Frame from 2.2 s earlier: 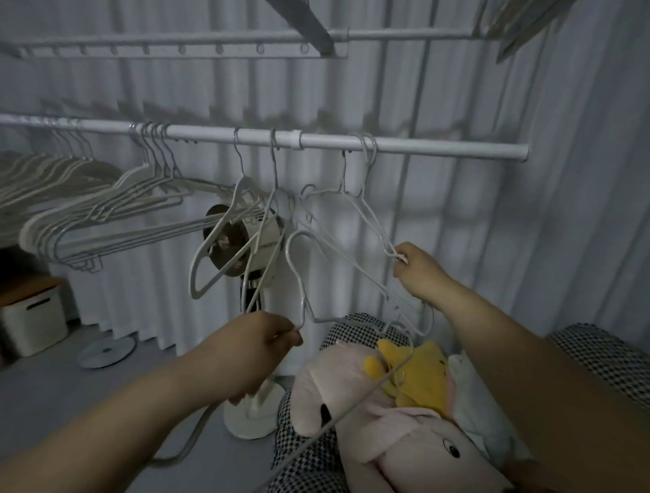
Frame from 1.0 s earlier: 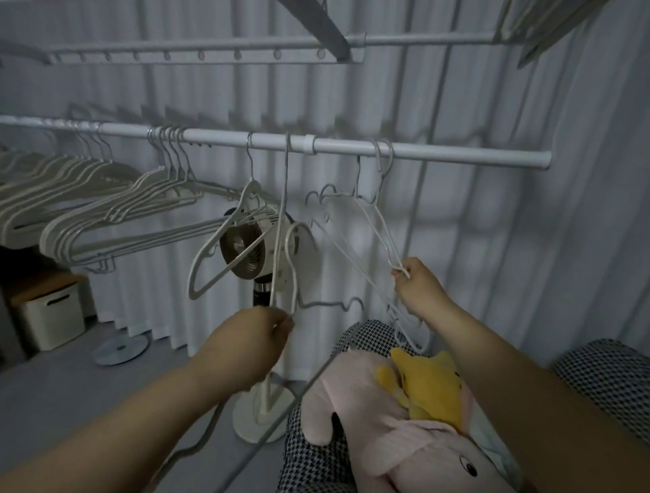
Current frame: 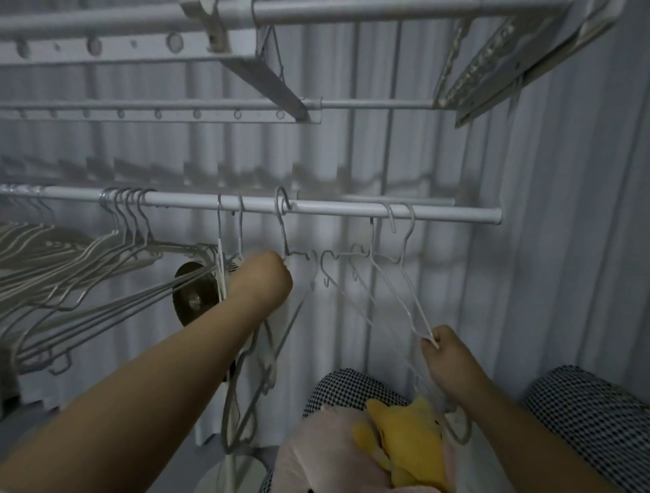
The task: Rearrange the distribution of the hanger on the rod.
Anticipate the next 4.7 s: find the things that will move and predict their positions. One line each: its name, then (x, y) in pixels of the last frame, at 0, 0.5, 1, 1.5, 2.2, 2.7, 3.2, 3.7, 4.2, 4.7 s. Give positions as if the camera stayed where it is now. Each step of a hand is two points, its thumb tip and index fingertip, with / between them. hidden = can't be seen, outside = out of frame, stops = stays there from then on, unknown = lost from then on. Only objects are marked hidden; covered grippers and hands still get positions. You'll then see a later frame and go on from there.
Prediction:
grey wire hanger: (272, 320) (270, 316) (281, 307) stops
grey wire hanger: (384, 310) (384, 310) (368, 320) (378, 329) (355, 289) (300, 430) outside outside outside (309, 458)
grey wire hanger: (404, 325) (402, 322) (400, 337) (415, 343) (462, 341) (431, 346) (444, 345) stops
left hand: (272, 271)/(275, 280) (271, 268)/(270, 277) (351, 276)/(341, 298) (380, 308)/(384, 319) (354, 268)/(354, 255) (303, 397)/(312, 392) outside outside outside (328, 382)/(347, 370)
right hand: (422, 333)/(425, 350) (419, 337)/(425, 352) (397, 326)/(400, 351) (395, 324)/(406, 361) (452, 334)/(451, 309) (450, 331)/(444, 333) outside outside outside (461, 344)/(479, 301)

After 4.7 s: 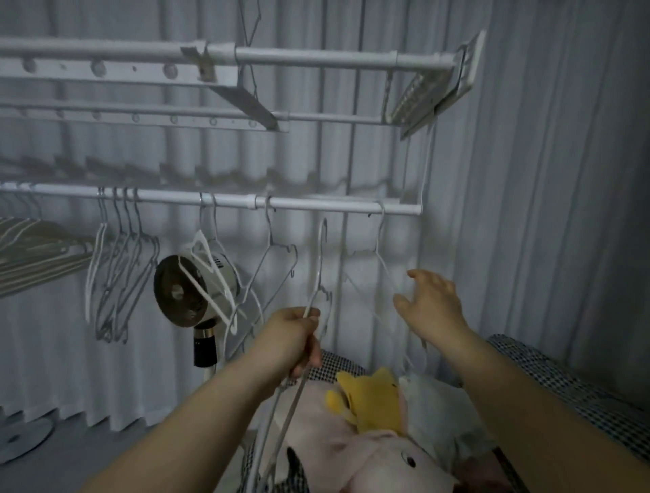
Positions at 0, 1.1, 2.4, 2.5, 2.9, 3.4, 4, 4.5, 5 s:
grey wire hanger: (264, 285) (264, 285) (264, 285) (264, 285) (264, 285) (264, 285) (264, 285) (277, 283) (350, 297)
grey wire hanger: (297, 366) (308, 282) (329, 283) (351, 288) (378, 290) (375, 288) (335, 268) stops
grey wire hanger: (386, 295) (374, 286) (425, 296) stops
left hand: (309, 313)/(321, 308) (302, 215)/(305, 219) (276, 221)/(279, 203) (276, 220)/(278, 203) (277, 218)/(278, 201) (276, 218)/(279, 201) (229, 199)/(231, 188) (232, 237)/(236, 200) (229, 226)/(241, 197)
right hand: (393, 291)/(406, 265) (384, 293)/(378, 287) (356, 301)/(349, 297) (377, 311)/(373, 307) (408, 312)/(398, 312) (403, 310)/(398, 313) (268, 261)/(286, 243) (263, 275)/(262, 272) (341, 270)/(336, 267)

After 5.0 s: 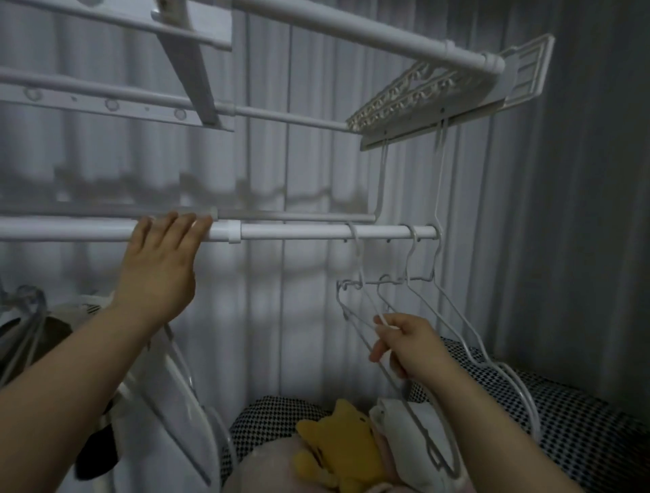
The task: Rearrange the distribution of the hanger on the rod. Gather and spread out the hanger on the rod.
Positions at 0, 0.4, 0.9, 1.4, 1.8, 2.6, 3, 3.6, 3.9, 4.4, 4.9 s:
grey wire hanger: (447, 341) (447, 341) (447, 341) (430, 346) (427, 346) (428, 346) (431, 335) stops
grey wire hanger: (188, 381) (188, 381) (188, 381) (188, 381) (188, 381) (188, 381) (188, 381) (108, 368) (149, 357) (276, 327) (330, 336)
left hand: (178, 270)/(195, 221) (186, 287)/(192, 229) (190, 275)/(186, 216) (197, 269)/(188, 207) (197, 269)/(189, 207) (198, 267)/(189, 208) (111, 275)/(112, 242) (85, 239)/(106, 193) (126, 237)/(123, 183) (193, 246)/(187, 225) (213, 250)/(197, 241)
right hand: (375, 320)/(368, 317) (385, 319)/(378, 317) (380, 317)/(383, 302) (431, 321)/(421, 321) (431, 318)/(424, 336) (436, 328)/(435, 337) (386, 300)/(388, 275) (116, 367)/(101, 393) (164, 346)/(144, 372) (280, 323)/(281, 351) (338, 317)/(335, 340)

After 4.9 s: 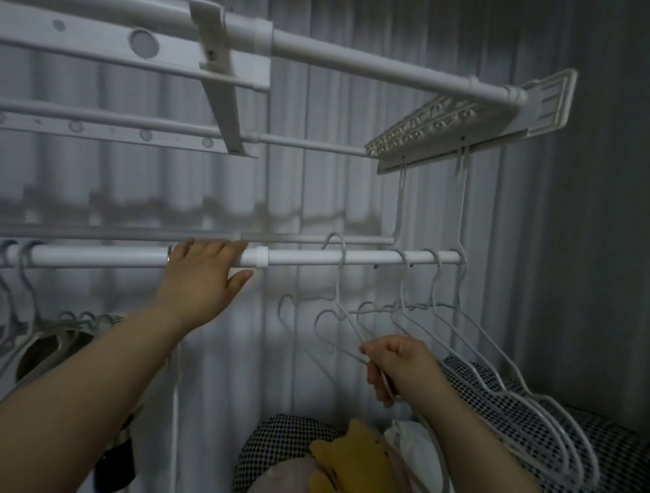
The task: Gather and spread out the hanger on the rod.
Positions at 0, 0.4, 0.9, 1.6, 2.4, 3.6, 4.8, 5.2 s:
grey wire hanger: (355, 361) (379, 370) stops
white plastic hanger: (175, 391) (175, 391) (175, 391) (156, 406) (266, 372) (334, 369) (345, 377) (345, 377)
grey wire hanger: outside outside outside outside outside outside (30, 416) (140, 391)
left hand: (247, 277)/(230, 267) (248, 272)/(230, 259) (224, 274)/(213, 249) (72, 284)/(85, 258) (95, 268)/(105, 240) (147, 286)/(143, 254) (2, 276)/(16, 244) (10, 274)/(12, 254)
right hand: (363, 343)/(362, 366) (386, 355)/(388, 378) (393, 339)/(395, 327) (77, 434)/(104, 397) (257, 400)/(250, 385) (346, 392)/(324, 386) (34, 435)/(40, 439) (159, 398)/(137, 396)

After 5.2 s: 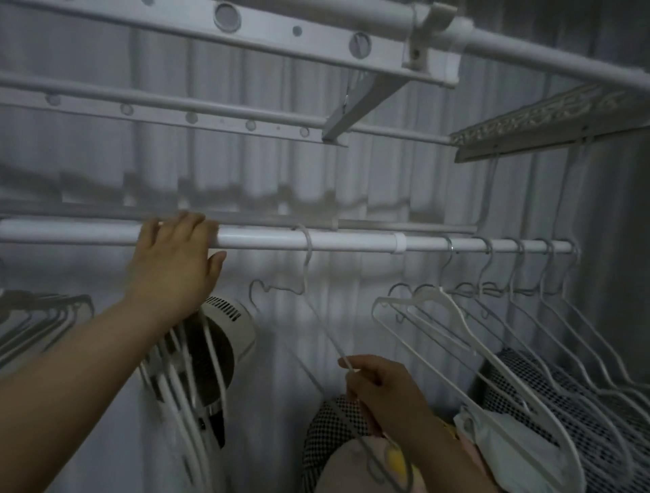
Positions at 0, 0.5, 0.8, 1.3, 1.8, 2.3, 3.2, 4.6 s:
grey wire hanger: (327, 361) (411, 355) (418, 358) (425, 364) (412, 367) (438, 370) stops
grey wire hanger: (211, 366) (211, 366) (211, 366) (211, 366) (211, 366) (211, 366) (224, 390) (396, 372)
left hand: (222, 254)/(205, 237) (329, 265)/(317, 244) (332, 265)/(318, 243) (330, 272)/(317, 245) (334, 269)/(313, 244) (315, 276)/(289, 239) (178, 257)/(186, 212) (277, 265)/(266, 244)
right hand: (345, 367)/(333, 364) (428, 363)/(415, 375) (443, 361)/(432, 369) (448, 367)/(437, 381) (437, 366)/(427, 367) (459, 344)/(464, 311) (232, 395)/(216, 423) (415, 383)/(406, 397)

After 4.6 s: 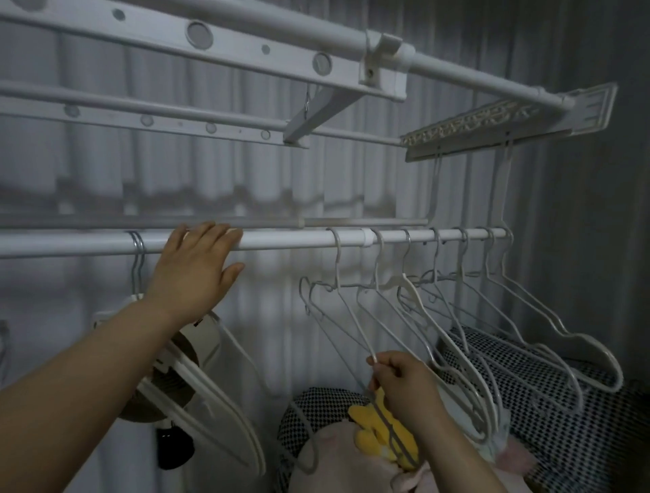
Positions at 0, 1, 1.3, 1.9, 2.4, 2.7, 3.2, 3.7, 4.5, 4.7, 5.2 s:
grey wire hanger: (244, 376) (198, 377) (235, 361) (309, 349) (286, 359) (275, 365) (284, 359) (294, 358) (215, 375) stops
white plastic hanger: (188, 381) (188, 381) (188, 381) (188, 381) (188, 381) (188, 381) (188, 381) (188, 381) (162, 387) (198, 370) (269, 364)
left hand: (241, 264)/(229, 245) (116, 274)/(112, 245) (121, 280)/(117, 255) (152, 281)/(144, 247) (150, 277)/(140, 239) (130, 282)/(130, 242) (126, 283)/(124, 238) (142, 278)/(138, 241) (88, 281)/(94, 259) (86, 282)/(91, 258) (95, 281)/(102, 251)
right hand: (373, 359)/(365, 371) (223, 385)/(221, 366) (278, 361)/(269, 358) (347, 366)/(339, 359) (305, 361)/(316, 378) (288, 313)/(288, 305) (289, 313)/(290, 310) (296, 311)/(307, 303) (141, 357)/(145, 387) (186, 350)/(178, 386) (263, 338)/(251, 362)

